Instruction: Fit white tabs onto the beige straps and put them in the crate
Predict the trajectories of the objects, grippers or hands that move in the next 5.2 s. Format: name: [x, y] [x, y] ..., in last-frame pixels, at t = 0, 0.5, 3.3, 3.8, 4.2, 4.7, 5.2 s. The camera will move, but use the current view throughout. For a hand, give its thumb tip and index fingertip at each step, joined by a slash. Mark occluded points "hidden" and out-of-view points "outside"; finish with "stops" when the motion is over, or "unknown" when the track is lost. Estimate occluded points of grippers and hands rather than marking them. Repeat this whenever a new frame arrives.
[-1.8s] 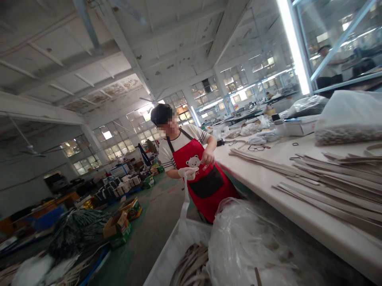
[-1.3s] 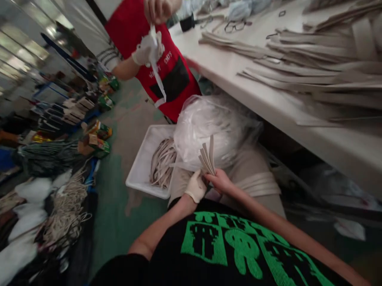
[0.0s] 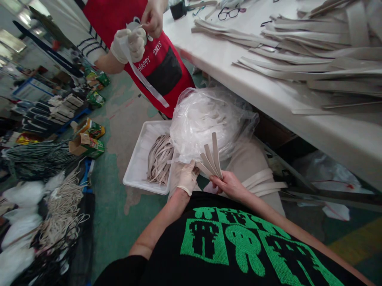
bunch of beige straps: [213, 162] [208, 163] hidden hidden hidden [248, 164] [211, 188]
beige strap: hidden hidden hidden hidden hidden [208, 185] [195, 183]
thin white translucent strip: [180, 162] [181, 167] hidden hidden hidden [179, 177] [178, 179]

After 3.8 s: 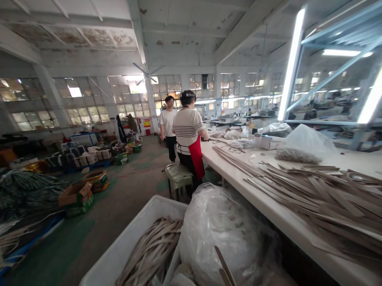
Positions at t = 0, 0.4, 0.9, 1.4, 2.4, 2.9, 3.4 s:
bunch of beige straps: hidden hidden outside outside [264, 239] [264, 258] [290, 248]
thin white translucent strip: hidden hidden outside outside [231, 259] [254, 285] outside

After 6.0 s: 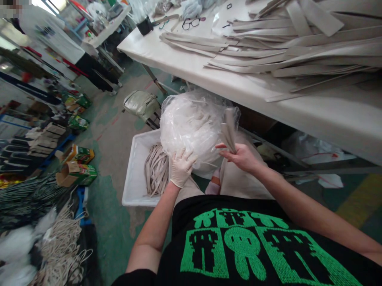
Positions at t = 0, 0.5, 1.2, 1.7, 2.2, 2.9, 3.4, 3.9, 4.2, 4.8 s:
bunch of beige straps: [230, 137] [201, 157] [203, 154] [209, 152] [215, 149] [218, 146] [217, 148] [218, 151] [235, 156] [238, 176]
thin white translucent strip: hidden hidden hidden [205, 176] [207, 177] [208, 174] [209, 165] [209, 165] [201, 160] [201, 154]
left hand: [192, 164]/[198, 158] [189, 164]/[194, 160] [191, 163]/[190, 153] [203, 175]/[215, 184] [206, 179]/[212, 183] [202, 174]/[215, 177] [208, 175]/[210, 179] [216, 183]/[218, 188] [219, 178]/[221, 182] [221, 166]/[227, 163]
right hand: [218, 152]/[215, 149] [204, 167]/[206, 169] [201, 171]/[206, 173] [203, 170]/[205, 172] [208, 167]/[210, 171] [211, 165]/[211, 168] [211, 165]/[208, 171] [213, 161]/[208, 167] [230, 170]/[231, 179] [236, 191]/[242, 201]

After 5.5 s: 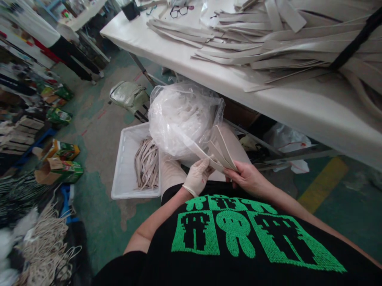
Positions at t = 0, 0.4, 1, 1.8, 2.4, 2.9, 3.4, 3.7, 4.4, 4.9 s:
bunch of beige straps: [224, 154] [199, 164] [150, 177] [155, 173] [163, 172] [163, 169] [167, 187] [166, 179] [173, 135] [190, 119]
beige strap: [212, 162] [182, 166] [139, 185] [146, 179] [148, 177] [155, 175] [154, 181] [156, 177] [170, 203] [180, 198]
thin white translucent strip: [190, 144] [162, 153] [124, 183] [137, 180] [141, 178] [149, 175] [150, 176] [150, 177] [153, 147] [173, 153]
left hand: [208, 158]/[212, 157] [173, 165]/[178, 162] [146, 185]/[150, 182] [147, 179]/[153, 178] [151, 176]/[154, 176] [156, 175]/[160, 176] unknown
right hand: [221, 171]/[227, 177] [196, 173]/[203, 180] [153, 185]/[163, 188] [157, 178]/[165, 181] [164, 177]/[170, 180] [164, 175]/[170, 179] [164, 185]/[158, 185] [163, 179]/[160, 181] [164, 146]/[166, 152] [178, 127]/[177, 131]

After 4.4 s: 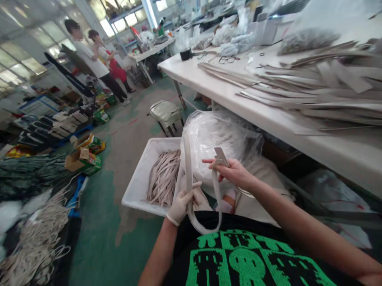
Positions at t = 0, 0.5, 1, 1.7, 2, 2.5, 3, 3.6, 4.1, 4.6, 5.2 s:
bunch of beige straps: [221, 158] [239, 147] [236, 147] [253, 146] [251, 146] [224, 165] [234, 170] [227, 178] [241, 176] [249, 164] [250, 161]
beige strap: [203, 230] [214, 229] [219, 226] [221, 182] [208, 190] [178, 195] hidden hidden hidden hidden hidden
thin white translucent strip: [188, 163] [206, 174] [218, 171] [225, 170] [217, 176] [132, 192] hidden hidden hidden hidden hidden
left hand: [193, 191]/[198, 184] [211, 199]/[216, 194] [215, 199]/[218, 190] [222, 196]/[222, 193] [194, 210]/[205, 209] [131, 194]/[129, 186] unknown
right hand: [211, 167]/[209, 172] [227, 152]/[220, 154] [225, 156]/[219, 158] [235, 150]/[232, 154] [230, 153]/[232, 155] [214, 171]/[212, 173] [223, 174]/[221, 178] [227, 187]/[224, 196] [245, 174]/[239, 181] [247, 167]/[241, 176] [248, 164]/[240, 170]

